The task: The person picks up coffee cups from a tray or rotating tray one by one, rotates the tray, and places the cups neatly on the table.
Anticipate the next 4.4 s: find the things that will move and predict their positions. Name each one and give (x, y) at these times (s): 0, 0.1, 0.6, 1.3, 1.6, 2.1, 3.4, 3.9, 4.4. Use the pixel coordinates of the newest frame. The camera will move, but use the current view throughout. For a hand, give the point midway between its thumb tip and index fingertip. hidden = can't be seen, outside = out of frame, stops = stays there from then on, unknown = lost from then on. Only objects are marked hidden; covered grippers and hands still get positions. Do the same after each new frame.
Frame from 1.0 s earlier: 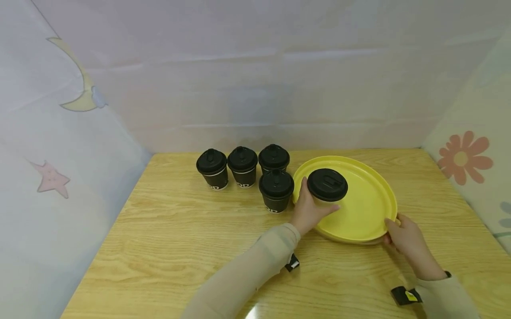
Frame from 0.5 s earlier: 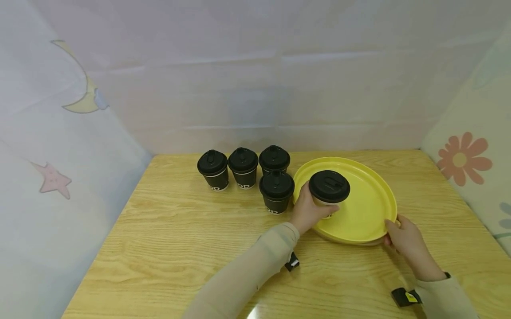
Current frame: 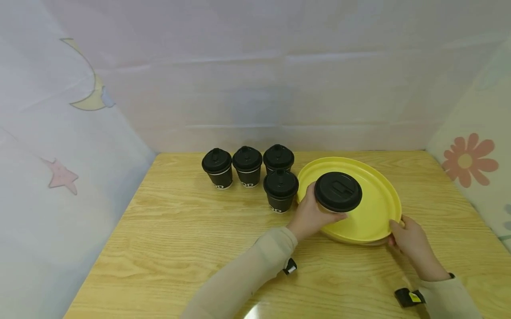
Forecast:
white coffee cup with black lid: (336, 197) (336, 198) (319, 210) (301, 214) (288, 211) (267, 207) (242, 197) stops
left hand: (340, 197) (340, 199) (327, 210) (308, 212) (296, 209) (275, 203) (248, 192) (247, 193) (246, 199)

